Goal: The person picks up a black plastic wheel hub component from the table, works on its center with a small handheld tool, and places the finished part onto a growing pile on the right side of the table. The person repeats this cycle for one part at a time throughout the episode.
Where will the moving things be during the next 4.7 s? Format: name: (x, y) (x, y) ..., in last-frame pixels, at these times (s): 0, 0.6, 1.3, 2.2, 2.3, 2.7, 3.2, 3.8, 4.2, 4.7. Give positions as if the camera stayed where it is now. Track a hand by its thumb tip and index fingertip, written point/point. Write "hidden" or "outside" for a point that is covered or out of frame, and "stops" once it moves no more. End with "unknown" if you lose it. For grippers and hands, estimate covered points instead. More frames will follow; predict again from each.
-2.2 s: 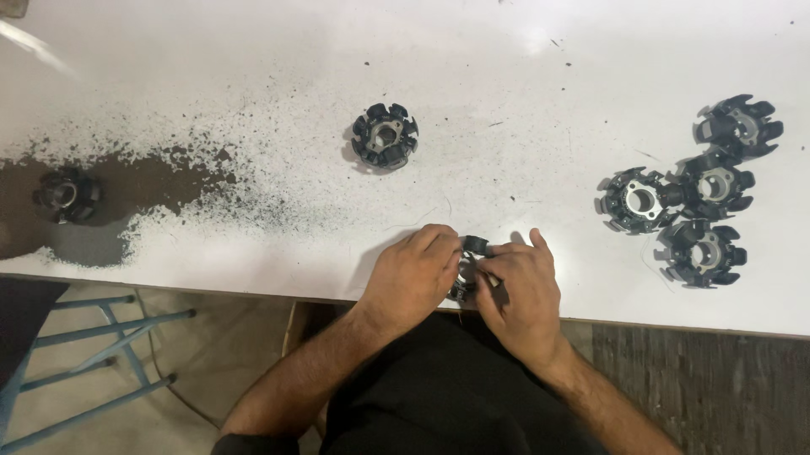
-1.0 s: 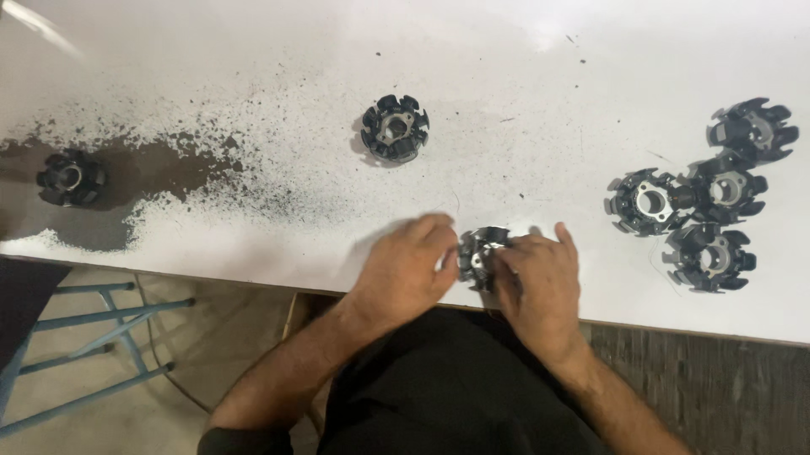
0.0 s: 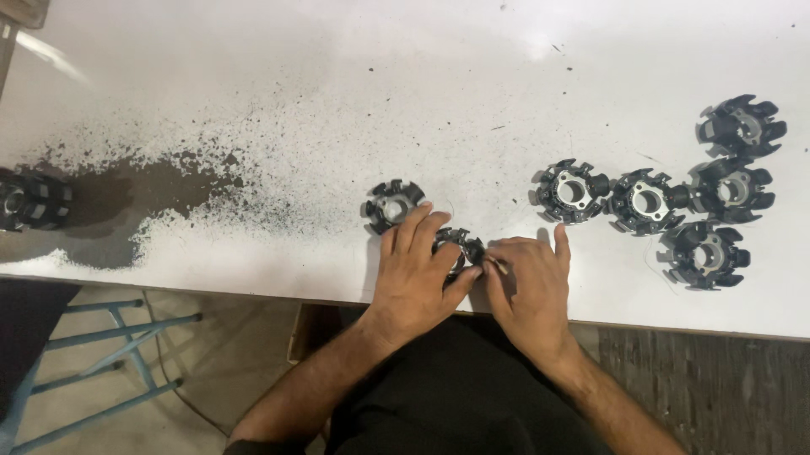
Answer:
black plastic wheel hub: (453, 257) (450, 281) (453, 291) (456, 297) (455, 296) (459, 294) (460, 287) stops
small handheld blade tool: (494, 264) (491, 292) (487, 299) (497, 309) (500, 302) (500, 298) (490, 284) (482, 282) (481, 288) (477, 282)
left hand: (473, 274)/(452, 258) (456, 284)/(456, 263) (461, 289)/(454, 278) (454, 291)/(442, 277) (457, 290)/(446, 270) (457, 287)/(457, 268) (454, 289)/(461, 273) (451, 275)/(449, 265) (447, 278)/(446, 271) (442, 278)/(440, 268)
right hand: (490, 266)/(495, 254) (482, 292)/(487, 280) (478, 298)/(483, 289) (487, 307)/(490, 297) (491, 300)/(499, 291) (490, 297)/(495, 288) (484, 289)/(490, 275) (480, 291)/(485, 279) stops

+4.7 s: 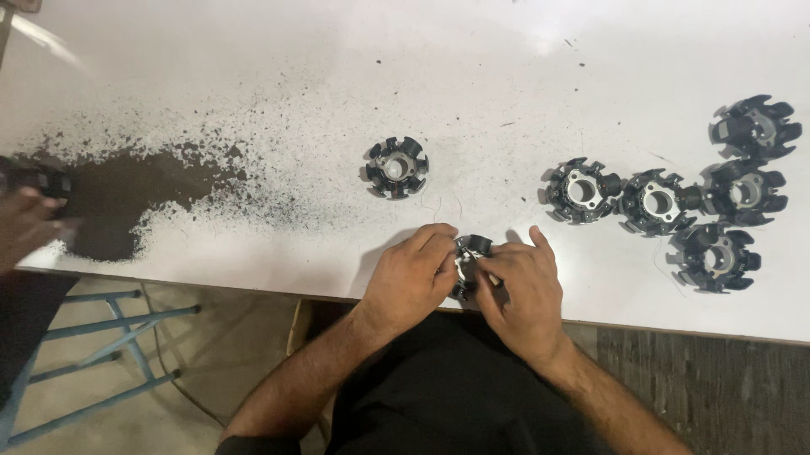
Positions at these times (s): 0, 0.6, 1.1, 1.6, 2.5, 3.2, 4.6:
black plastic wheel hub: (464, 267) (545, 229) (599, 207) stops
black plastic wheel hub: (395, 167) (402, 165) (472, 256) (473, 259) stops
small handheld blade tool: (482, 265) (555, 242) (541, 268) (508, 273) (503, 274) stops
left hand: (447, 262)/(445, 252) (428, 196)/(389, 110) (481, 284)/(468, 241) (471, 284)/(472, 257) (478, 264)/(473, 259) (476, 264)/(471, 252) (475, 259)/(473, 250)
right hand: (481, 275)/(485, 263) (549, 252)/(554, 242) (534, 273)/(549, 262) (498, 274)/(506, 265) (496, 273)/(500, 264) (495, 277)/(502, 265) (496, 280)/(498, 267)

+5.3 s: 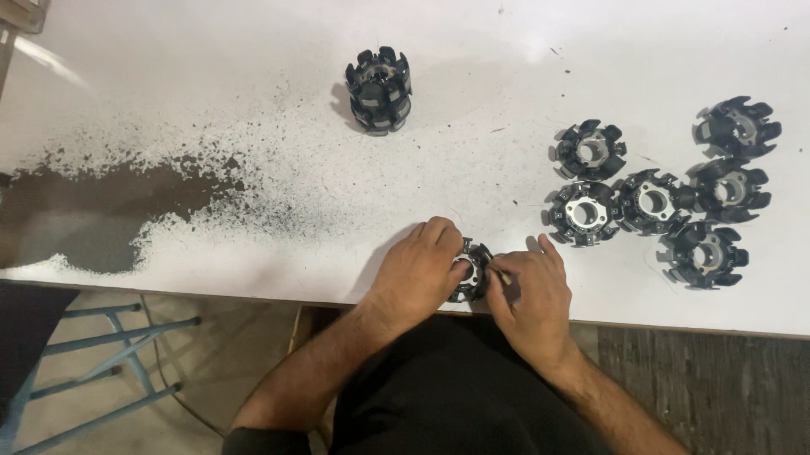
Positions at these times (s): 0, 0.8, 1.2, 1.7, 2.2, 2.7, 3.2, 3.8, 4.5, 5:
black plastic wheel hub: (462, 269) (462, 267) (470, 268) (473, 268) (472, 270) (583, 203) (696, 141) stops
black plastic wheel hub: (377, 76) (377, 76) (377, 76) (377, 76) (377, 76) (377, 76) (395, 116) (478, 241) (488, 262) (490, 263)
small handheld blade tool: (501, 274) (497, 267) (492, 272) (495, 273) (488, 271) (608, 199) (428, 340) (574, 257) (525, 275) (521, 274)
left hand: (463, 266)/(456, 245) (452, 261)/(457, 249) (463, 258)/(462, 247) (456, 265)/(456, 254) (460, 270)/(457, 258) (382, 145)/(375, 126) (402, 168)/(359, 79) (485, 274)/(479, 175) (493, 267)/(487, 252) (494, 265)/(493, 251)
right hand: (493, 272)/(500, 263) (487, 272)/(496, 259) (487, 280)/(494, 271) (487, 281)/(493, 270) (483, 278)/(488, 268) (598, 201)/(607, 188) (430, 347)/(426, 336) (570, 263)/(583, 248) (517, 277)/(525, 262) (511, 276)/(519, 263)

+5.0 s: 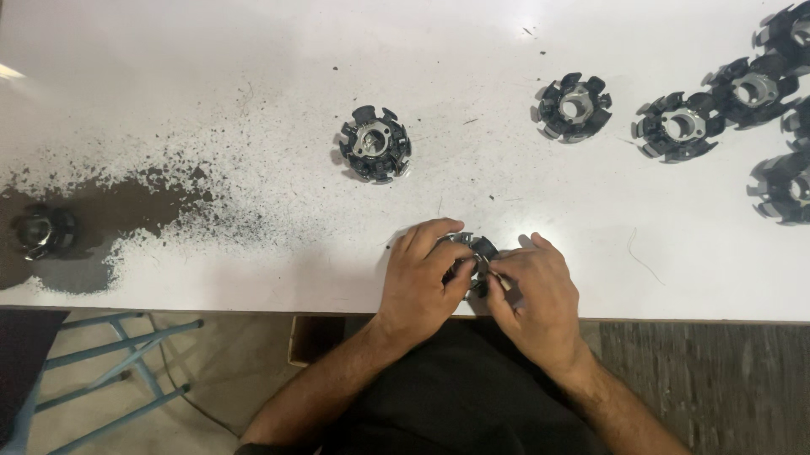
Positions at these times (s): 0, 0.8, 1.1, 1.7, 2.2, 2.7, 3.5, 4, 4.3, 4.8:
black plastic wheel hub: (467, 264) (464, 263) (463, 267) (461, 268) (465, 266) (467, 268) (469, 268) (542, 239) (688, 200) (688, 200)
black plastic wheel hub: (375, 142) (375, 142) (375, 142) (375, 142) (375, 142) (375, 142) (375, 142) (375, 142) (377, 132) (448, 275)
small handheld blade tool: (497, 276) (496, 281) (495, 286) (501, 272) (502, 265) (502, 260) (488, 267) (581, 251) (602, 238) (540, 265)
left hand: (471, 267)/(468, 253) (467, 266)/(463, 256) (466, 269)/(464, 257) (465, 267)/(454, 247) (463, 255)/(465, 236) (465, 264)/(469, 249) (460, 268)/(461, 251) (425, 207)/(387, 149) (419, 153)/(361, 78) (450, 316)/(487, 226)
right hand: (488, 278)/(494, 265) (487, 280)/(493, 269) (487, 284)/(490, 274) (493, 270)/(501, 262) (495, 266)/(499, 257) (496, 266)/(500, 253) (486, 281)/(489, 265) (559, 242)/(568, 229) (597, 238)/(612, 228) (539, 268)/(550, 256)

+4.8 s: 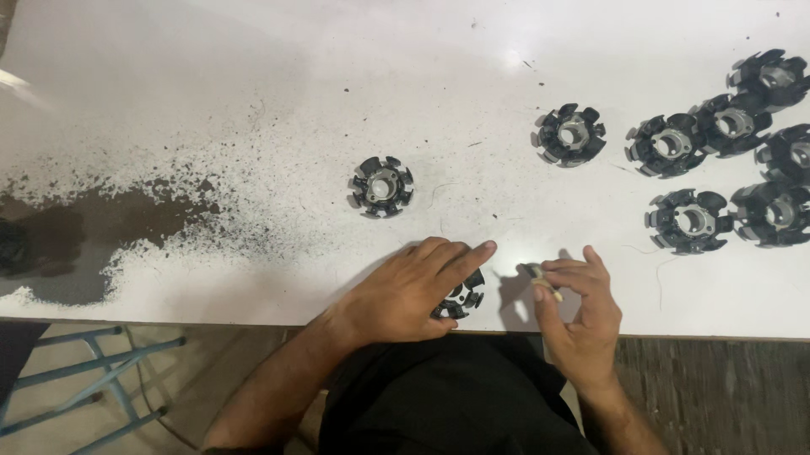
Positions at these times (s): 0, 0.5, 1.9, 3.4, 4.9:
small handheld blade tool: (542, 282) (494, 301) (485, 301) (481, 302) (476, 301)
left hand: (455, 331)/(493, 243) (460, 296)/(452, 278) (453, 288)/(447, 278) (450, 294)/(444, 281) (446, 285)/(443, 282)
right hand: (540, 284)/(551, 273) (486, 303)/(491, 293) (475, 302)/(480, 290) (473, 302)/(477, 290) (471, 302)/(470, 290)

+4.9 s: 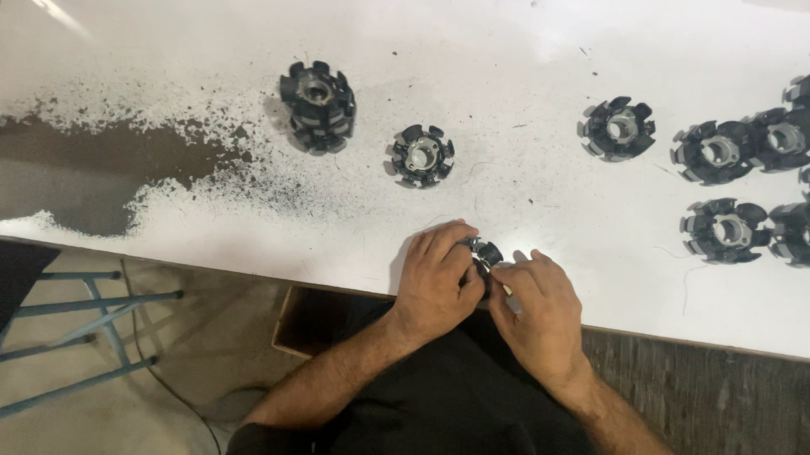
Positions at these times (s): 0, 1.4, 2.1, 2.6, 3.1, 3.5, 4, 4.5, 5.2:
black plastic wheel hub: (473, 267) (474, 267) (474, 269) (557, 238) (664, 199) stops
black plastic wheel hub: (421, 155) (421, 155) (421, 155) (421, 155) (481, 261) stops
small handheld blade tool: (502, 284) (498, 275) (492, 268) (590, 250) (552, 265) (516, 264) (513, 265) (506, 277) (509, 279)
left hand: (473, 265)/(470, 261) (465, 254)/(468, 241) (460, 267)/(459, 255) (461, 201)/(416, 144) (487, 299)/(503, 214) (484, 265)/(469, 262) (482, 285)/(483, 257) (475, 262)/(475, 250) (479, 258)/(474, 251)
right hand: (496, 285)/(498, 272) (489, 280)/(496, 269) (486, 280)/(493, 268) (572, 245)/(585, 236) (546, 271)/(561, 262) (511, 264)/(521, 255) (505, 267)/(514, 256) (497, 281)/(505, 267) (499, 280)/(504, 267)

